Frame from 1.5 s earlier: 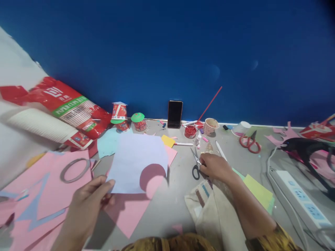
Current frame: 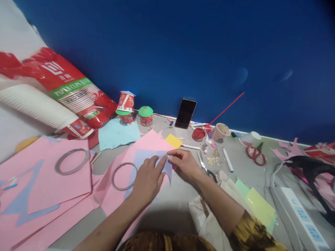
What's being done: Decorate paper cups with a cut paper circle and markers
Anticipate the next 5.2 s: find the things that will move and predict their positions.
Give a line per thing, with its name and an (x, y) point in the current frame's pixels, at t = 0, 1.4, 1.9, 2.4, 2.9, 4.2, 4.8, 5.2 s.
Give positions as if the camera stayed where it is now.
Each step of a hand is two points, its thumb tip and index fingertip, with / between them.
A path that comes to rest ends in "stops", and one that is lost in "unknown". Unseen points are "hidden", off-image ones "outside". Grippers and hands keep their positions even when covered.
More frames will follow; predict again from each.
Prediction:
red patterned paper cup: hidden hidden hidden hidden (10, 99) (132, 143) (175, 159) (162, 155)
lavender-blue paper sheet with circular cutout: (148, 162) (148, 173) stops
thin gray ring: (125, 176) (121, 171) (122, 162) stops
left hand: (162, 170)/(166, 157) (122, 182)/(124, 184) (122, 176)/(126, 174) outside outside (116, 138)/(112, 141) (160, 155)/(159, 154) (165, 152)/(168, 147)
right hand: (168, 156)/(166, 155) (166, 172)/(164, 157) (168, 173)/(165, 158) (169, 172)/(165, 158) (169, 172)/(164, 158) (165, 172)/(165, 156) (182, 159)/(175, 148) (207, 147)/(203, 149)

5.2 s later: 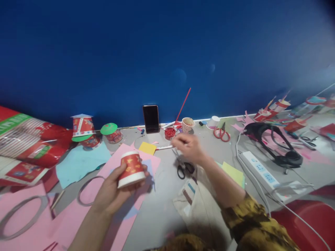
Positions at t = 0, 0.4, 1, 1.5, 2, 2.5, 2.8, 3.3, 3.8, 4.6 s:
red patterned paper cup: (131, 169) (134, 167) (132, 165) (134, 166) (136, 164) (141, 167) (141, 170) (144, 170) (142, 172) (145, 170)
white acrylic marker with red tip: (165, 148) (165, 148) (165, 148) (159, 149) (174, 159) (172, 157) (177, 156) (177, 157) (176, 160) (176, 162)
left hand: (133, 165)/(138, 159) (130, 161)/(136, 155) (130, 160)/(137, 155) (132, 161)/(139, 157) (131, 161)/(139, 157) (137, 164)/(146, 161) (136, 163)/(145, 160) (137, 164)/(146, 160) (139, 164)/(146, 160) (142, 163)/(151, 161)
right hand: (170, 145)/(169, 149) (204, 148)/(205, 150) (173, 153)/(170, 156) (165, 153)/(162, 153) (169, 157)/(168, 153) (166, 158)/(162, 159) (172, 153)/(171, 157) (169, 157)/(171, 159) (169, 160)/(170, 162) (168, 163)/(168, 167)

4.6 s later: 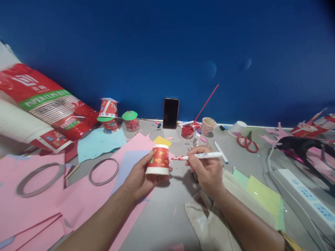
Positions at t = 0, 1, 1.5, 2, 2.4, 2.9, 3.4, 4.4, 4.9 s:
white acrylic marker with red tip: (197, 156) (192, 170) (190, 172) (188, 174) (189, 175) (189, 175) (189, 178) (187, 184) (189, 184)
right hand: (188, 154)/(187, 159) (181, 169)/(178, 172) (180, 170)/(178, 174) (180, 172)/(177, 177) (180, 172)/(176, 177) (177, 174)/(174, 179) (177, 176)/(173, 181) (173, 180)/(171, 180) (174, 180)/(173, 180)

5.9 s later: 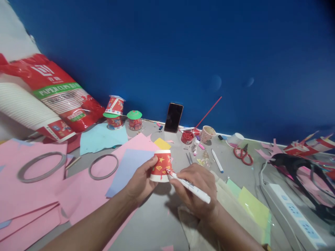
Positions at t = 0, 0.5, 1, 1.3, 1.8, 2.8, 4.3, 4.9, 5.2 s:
white acrylic marker with red tip: (189, 186) (192, 185) (195, 184) (195, 184) (194, 180) (193, 179) (188, 186) stops
right hand: (173, 179)/(175, 180) (177, 176)/(178, 178) (180, 174)/(180, 178) (180, 174)/(180, 179) (184, 173)/(182, 183) (183, 174)/(184, 183) (177, 182)/(175, 187) (177, 181)/(174, 186) (178, 180)/(176, 184)

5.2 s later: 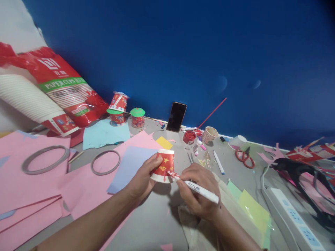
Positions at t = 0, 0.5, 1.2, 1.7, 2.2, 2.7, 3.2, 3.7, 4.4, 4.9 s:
white acrylic marker with red tip: (193, 186) (193, 185) (199, 179) (196, 182) (198, 180) (201, 178) (201, 176) (204, 174) (198, 178) (197, 178)
right hand: (181, 179)/(178, 183) (180, 178)/(178, 182) (187, 170)/(186, 176) (183, 172)/(183, 179) (186, 170)/(187, 180) (189, 168)/(189, 177) (191, 168)/(190, 178) (192, 169)/(193, 178) (187, 170)/(185, 175) (186, 170)/(184, 177)

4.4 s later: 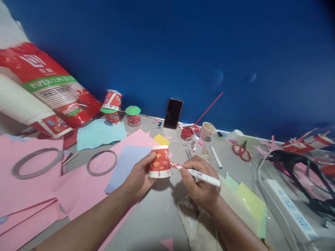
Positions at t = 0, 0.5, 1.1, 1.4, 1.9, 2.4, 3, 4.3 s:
white acrylic marker with red tip: (195, 174) (194, 174) (194, 177) (194, 174) (194, 177) (191, 180) (198, 173) (199, 174)
left hand: (157, 153)/(162, 152) (159, 153)/(163, 152) (162, 155)/(165, 154) (162, 155)/(165, 154) (165, 156)/(167, 156) (165, 156)/(166, 156) (163, 155)/(166, 155) (162, 156)/(168, 158)
right hand: (185, 166)/(182, 172) (184, 167)/(182, 174) (182, 169)/(181, 175) (183, 166)/(182, 174) (181, 170)/(180, 176) (179, 173)/(179, 181) (186, 166)/(185, 173) (188, 166)/(187, 175)

